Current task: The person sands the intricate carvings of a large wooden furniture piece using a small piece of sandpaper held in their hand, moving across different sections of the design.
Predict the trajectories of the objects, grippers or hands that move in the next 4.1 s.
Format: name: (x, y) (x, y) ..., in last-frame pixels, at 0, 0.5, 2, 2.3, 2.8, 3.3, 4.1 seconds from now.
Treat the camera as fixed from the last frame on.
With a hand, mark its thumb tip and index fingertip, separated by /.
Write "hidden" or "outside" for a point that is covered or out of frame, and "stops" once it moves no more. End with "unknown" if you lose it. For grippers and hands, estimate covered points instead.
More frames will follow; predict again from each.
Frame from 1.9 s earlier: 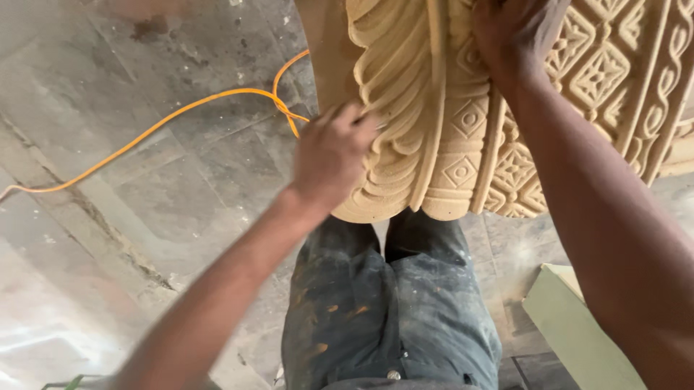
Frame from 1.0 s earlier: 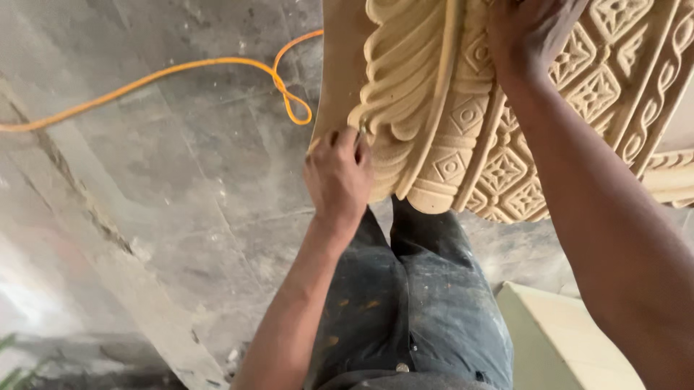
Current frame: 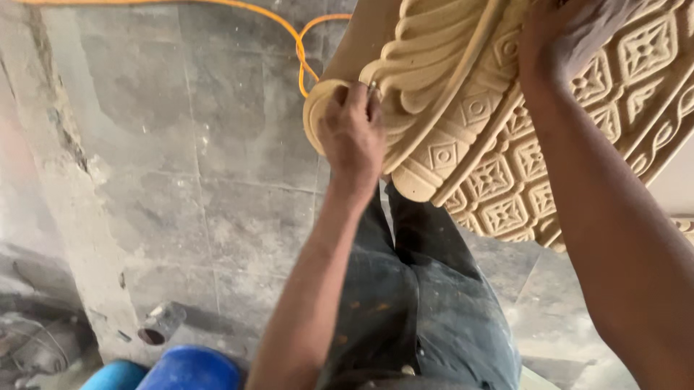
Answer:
small folded maroon sandpaper with green backing: (372, 93) hidden (455, 85) (442, 97) (434, 98) (427, 99) (455, 53)
left hand: (381, 93)/(370, 96) (375, 88)/(367, 85) (355, 50)/(347, 60) (354, 48)/(348, 60) (354, 46)/(347, 63) (352, 48)/(344, 62) (355, 50)/(349, 57)
right hand: outside outside (464, 88)/(459, 93) (445, 100)/(442, 99) (447, 91)/(444, 96) (441, 94)/(435, 101) (442, 78)/(440, 28)

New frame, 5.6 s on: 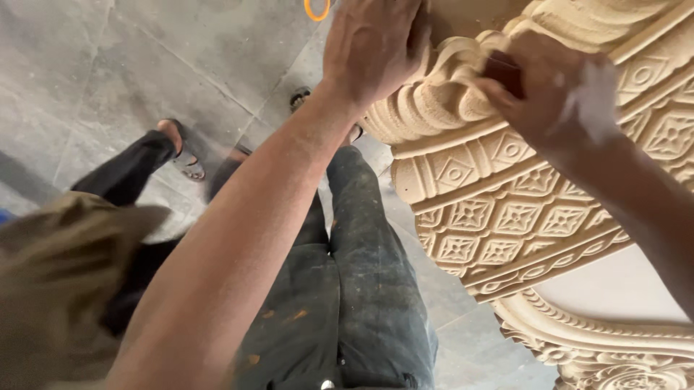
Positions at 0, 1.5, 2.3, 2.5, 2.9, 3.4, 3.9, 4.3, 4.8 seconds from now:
small folded maroon sandpaper with green backing: (501, 71) (441, 123) (407, 100) (461, 148) (430, 132) (392, 112) (387, 143) (386, 104) (379, 128)
left hand: (424, 14)/outside (426, 18)/(419, 12) (423, 13)/(422, 4) (426, 14)/(423, 4) (424, 14)/(420, 7) (418, 18)/(414, 2) (413, 20)/(406, 17) (415, 15)/(408, 3) (410, 5)/(404, 22)
right hand: (489, 86)/(518, 77) (426, 141)/(426, 121) (415, 114)/(416, 99) (456, 150)/(456, 140) (499, 138)/(478, 141) (398, 134)/(394, 123) (390, 146)/(394, 133) (391, 126)/(391, 114) (377, 139)/(380, 135)

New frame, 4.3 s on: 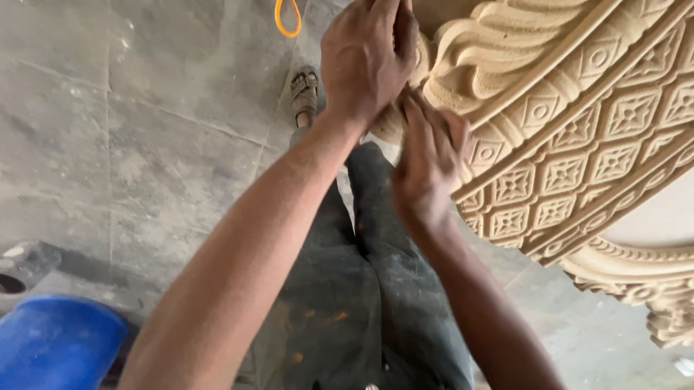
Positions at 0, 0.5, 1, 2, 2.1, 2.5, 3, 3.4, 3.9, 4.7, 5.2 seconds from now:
small folded maroon sandpaper with green backing: (403, 102) (402, 127) (399, 99) (394, 117) (392, 117) (385, 120) (375, 111) (375, 101) (375, 81) outside (408, 25)
left hand: (410, 10)/(400, 0) (403, 2)/(401, 19) (400, 0)/(397, 29) outside/(389, 17) outside/(386, 23) outside/(396, 7) outside/(392, 8) (410, 127)/(413, 97) (369, 60)/(407, 38) outside (415, 62)/(393, 4)
right hand: (414, 122)/(411, 110) (403, 138)/(405, 133) (400, 130)/(400, 115) (411, 129)/(405, 118) (440, 147)/(427, 140) (387, 132)/(386, 119) (390, 128)/(384, 109) (442, 140)/(452, 111) (491, 107)/(535, 61) outside outside

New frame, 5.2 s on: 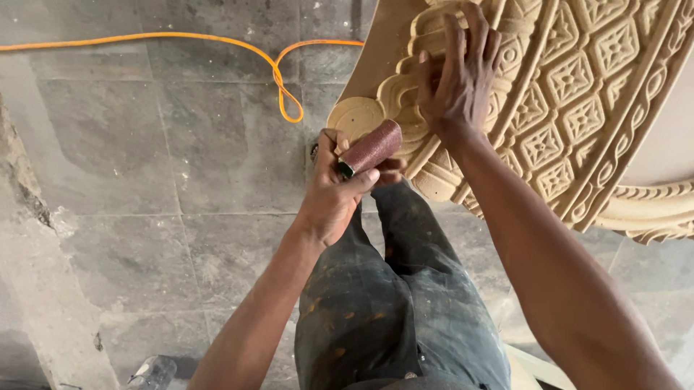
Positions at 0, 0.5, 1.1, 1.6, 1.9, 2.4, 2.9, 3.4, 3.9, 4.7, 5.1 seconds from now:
small folded maroon sandpaper with green backing: (369, 149) (374, 147) (354, 129) (362, 133) (364, 136) (375, 103) (362, 126) (354, 170) (391, 192) (462, 141) (427, 107)
left hand: (380, 170)/(356, 139) (374, 154)/(357, 119) (351, 139)/(349, 119) (366, 137)/(365, 118) (369, 134)/(366, 126) (372, 111)/(366, 115) (357, 125)/(355, 122) (343, 151)/(347, 129) (395, 220)/(384, 195) (421, 166)/(413, 162) (375, 97)/(379, 95)
right hand: (433, 62)/(452, 16) (432, 56)/(459, 8) (439, 54)/(471, 3) (436, 54)/(461, 19) (435, 53)/(455, 27) (439, 53)/(452, 36) (443, 53)/(455, 39) (434, 95)/(451, 65) (391, 217)/(398, 180) (441, 133)/(444, 136) (426, 92)/(436, 94)

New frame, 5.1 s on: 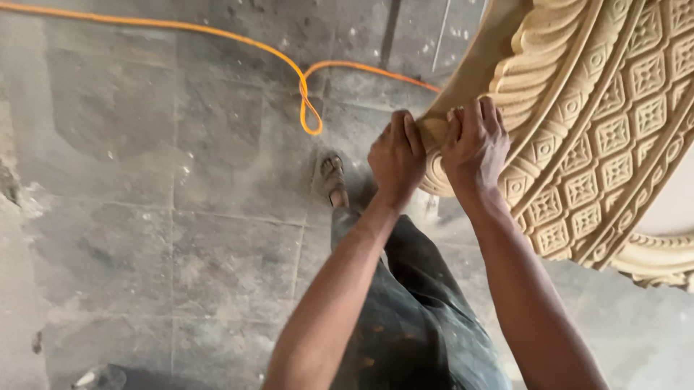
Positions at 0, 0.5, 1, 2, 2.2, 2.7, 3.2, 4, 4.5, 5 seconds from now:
small folded maroon sandpaper with green backing: (454, 128) (471, 132) (489, 136) (460, 151) (483, 140) (483, 117) (482, 108) (483, 89) (496, 78) (483, 78)
left hand: (407, 115)/(408, 114) (412, 108)/(409, 113) (409, 104)/(405, 116) (403, 100)/(400, 111) (402, 99)/(399, 111) (386, 90)/(386, 100) (395, 86)/(395, 97) (399, 81)/(400, 95) stops
right hand: (454, 115)/(464, 117) (460, 115)/(469, 113) (476, 127)/(485, 134) (457, 150)/(471, 156) (472, 142)/(478, 152) (478, 112)/(494, 121) (472, 104)/(485, 108) (484, 93)/(489, 81) (476, 77)/(477, 73) (481, 73)/(481, 73)

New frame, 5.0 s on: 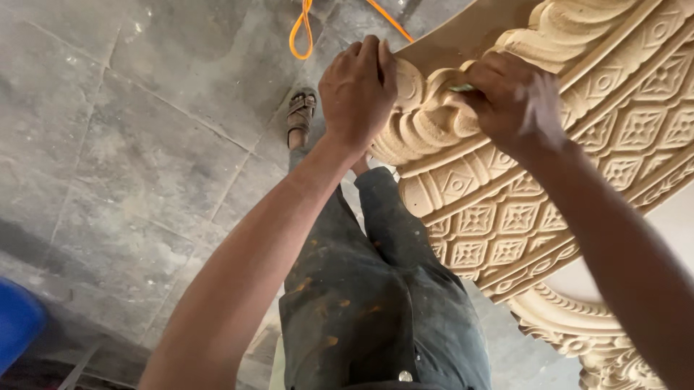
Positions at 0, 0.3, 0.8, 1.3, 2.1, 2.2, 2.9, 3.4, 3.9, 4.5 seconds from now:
small folded maroon sandpaper with green backing: (465, 92) (463, 88) (488, 86) (516, 84) (459, 82) (472, 97) (490, 85) (465, 74) (519, 63) (489, 68)
left hand: (383, 45)/(376, 66) (382, 42)/(376, 60) (377, 39)/(374, 58) (382, 55)/(375, 63) (376, 47)/(366, 58) (376, 49)/(366, 58) (402, 39)/(386, 48) (397, 37)/(378, 55) stops
right hand: (466, 86)/(466, 87) (459, 87)/(466, 84) (481, 95)/(453, 79) (500, 84)/(497, 74) (456, 79)/(463, 81) (463, 93)/(462, 85) (471, 85)/(470, 78) (467, 70)/(475, 76) (498, 63)/(517, 67) (484, 66)/(494, 67)

